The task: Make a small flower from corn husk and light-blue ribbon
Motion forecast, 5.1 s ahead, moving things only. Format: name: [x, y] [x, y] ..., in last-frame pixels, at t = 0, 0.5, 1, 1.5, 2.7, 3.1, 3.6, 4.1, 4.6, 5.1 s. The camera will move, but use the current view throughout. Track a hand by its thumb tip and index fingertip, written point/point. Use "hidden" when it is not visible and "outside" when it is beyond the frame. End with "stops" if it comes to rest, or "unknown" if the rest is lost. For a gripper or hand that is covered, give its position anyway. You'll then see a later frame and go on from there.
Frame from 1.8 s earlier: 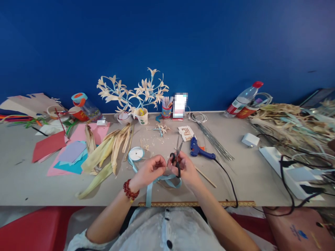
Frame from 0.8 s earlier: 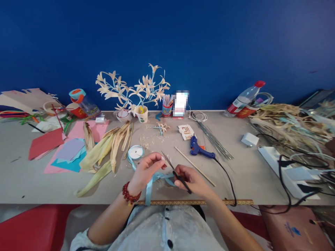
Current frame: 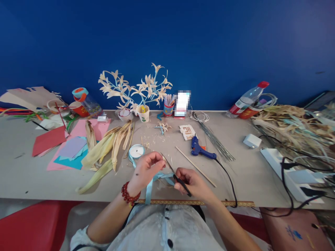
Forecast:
black-handled scissors: [176, 176] [175, 176] [176, 175] [176, 176] [187, 157] [183, 161] [172, 175] [179, 168] [171, 156] [171, 156]
small corn husk petal: [164, 160] [164, 161] [165, 161] [165, 162] [172, 171] [167, 162] [164, 157] [159, 157] [169, 161] [169, 163]
left hand: [165, 160]/[164, 165] [165, 161]/[164, 166] [165, 161]/[163, 165] [166, 161]/[163, 166] [170, 172]/[168, 174] [167, 167]/[165, 168] [165, 161]/[163, 163] [158, 161]/[157, 161] [165, 164]/[164, 164] [166, 163]/[168, 165]
right hand: [174, 186]/[182, 183] [173, 187]/[181, 184] [173, 186]/[182, 184] [174, 187]/[184, 185] [176, 168]/[178, 161] [174, 166]/[176, 166] [167, 182]/[172, 181] [181, 173]/[186, 169] [175, 169]/[177, 164] [172, 163]/[172, 166]

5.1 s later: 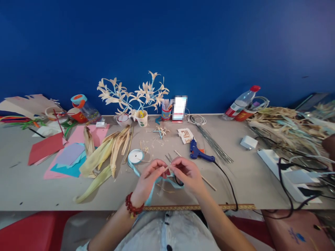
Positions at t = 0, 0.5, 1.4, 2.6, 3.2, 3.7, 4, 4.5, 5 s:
small corn husk petal: [168, 167] [169, 171] [173, 170] [171, 169] [169, 169] [170, 170] [181, 170] [181, 170] [184, 163]
left hand: [165, 167]/[167, 169] [164, 169]/[165, 172] [169, 169]/[171, 171] [168, 171]/[171, 175] [167, 173]/[168, 178] [166, 173]/[168, 177] [164, 172]/[166, 177] stops
right hand: [171, 168]/[171, 171] [172, 171]/[172, 173] [176, 170]/[175, 171] [174, 170]/[173, 171] [174, 170]/[171, 171] [174, 171]/[172, 172] [182, 166]/[181, 168] [183, 165]/[182, 167] [185, 163]/[183, 165]

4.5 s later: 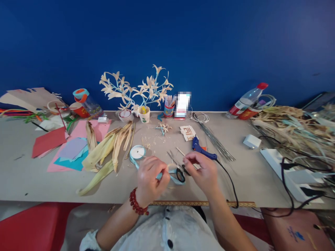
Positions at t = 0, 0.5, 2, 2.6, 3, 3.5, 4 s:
small corn husk petal: [184, 166] [187, 160] [170, 169] [171, 169] [176, 166] [179, 165] [158, 131]
left hand: [166, 168]/[167, 173] [165, 168]/[167, 172] [168, 166]/[169, 171] [168, 170]/[172, 170] [163, 168]/[167, 164] [155, 163]/[158, 162] [152, 165]/[156, 165]
right hand: [185, 161]/[184, 164] [187, 159]/[186, 162] [177, 170]/[173, 170] [175, 171]/[173, 172] [178, 169]/[178, 172] [181, 164]/[181, 167] [159, 132]/[158, 134]

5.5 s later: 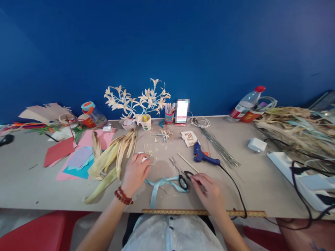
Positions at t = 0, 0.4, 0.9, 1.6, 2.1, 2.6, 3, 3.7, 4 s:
black-handled scissors: [181, 174] [181, 174] [181, 174] [181, 174] [183, 178] [192, 176] [172, 186] [173, 182] [173, 182]
narrow corn husk strip: [152, 164] [162, 165] [168, 180] [157, 166] [163, 169] [160, 165] [159, 159] stops
left hand: [148, 165]/[152, 162] [158, 165]/[159, 168] [163, 172]/[164, 171] [162, 172]/[162, 175] [169, 177]/[169, 181] [164, 170]/[165, 175] [162, 162]/[164, 163] [166, 164]/[167, 167] [166, 164]/[167, 168]
right hand: [194, 180]/[191, 180] [187, 180]/[183, 177] [173, 178]/[174, 182] [181, 178]/[182, 180] [190, 181]/[191, 180] [192, 184]/[192, 181] [176, 196]/[178, 194] [176, 192]/[180, 192] [175, 191]/[181, 193]

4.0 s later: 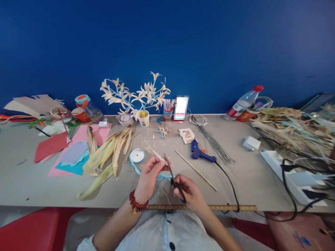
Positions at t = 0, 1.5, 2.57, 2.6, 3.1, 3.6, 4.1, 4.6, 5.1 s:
black-handled scissors: [173, 179] [180, 187] [178, 182] [178, 182] [183, 167] [188, 163] [177, 183] [176, 181] [176, 179]
narrow corn husk strip: [159, 156] [167, 161] [165, 169] [165, 169] [169, 175] [168, 165] [162, 161] stops
left hand: [164, 161]/[165, 165] [169, 169]/[169, 175] [166, 169]/[165, 175] [166, 169]/[165, 176] [168, 176]/[167, 180] [168, 166]/[168, 166] [164, 162]/[164, 164] [165, 164]/[165, 166] [165, 165]/[164, 166]
right hand: [173, 188]/[178, 190] [179, 193]/[184, 191] [176, 188]/[186, 189] [176, 186]/[185, 189] [170, 174]/[176, 166] [173, 166]/[178, 163] [176, 190]/[178, 186] [173, 189]/[179, 185] [173, 189]/[181, 186]

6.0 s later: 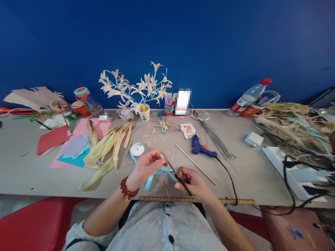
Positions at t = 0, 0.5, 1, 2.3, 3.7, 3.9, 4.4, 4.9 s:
black-handled scissors: [176, 175] [177, 175] [178, 176] [178, 157] [176, 172] stops
narrow corn husk strip: [163, 158] [164, 159] [165, 161] [169, 169] [164, 156] stops
left hand: [166, 159]/[164, 162] [168, 160]/[166, 162] [169, 161]/[167, 163] [167, 168]/[168, 169] [166, 158]/[163, 158] stops
right hand: [174, 186]/[183, 182] [175, 186]/[186, 183] [175, 185]/[187, 183] [168, 169]/[177, 161] [174, 181]/[180, 178] stops

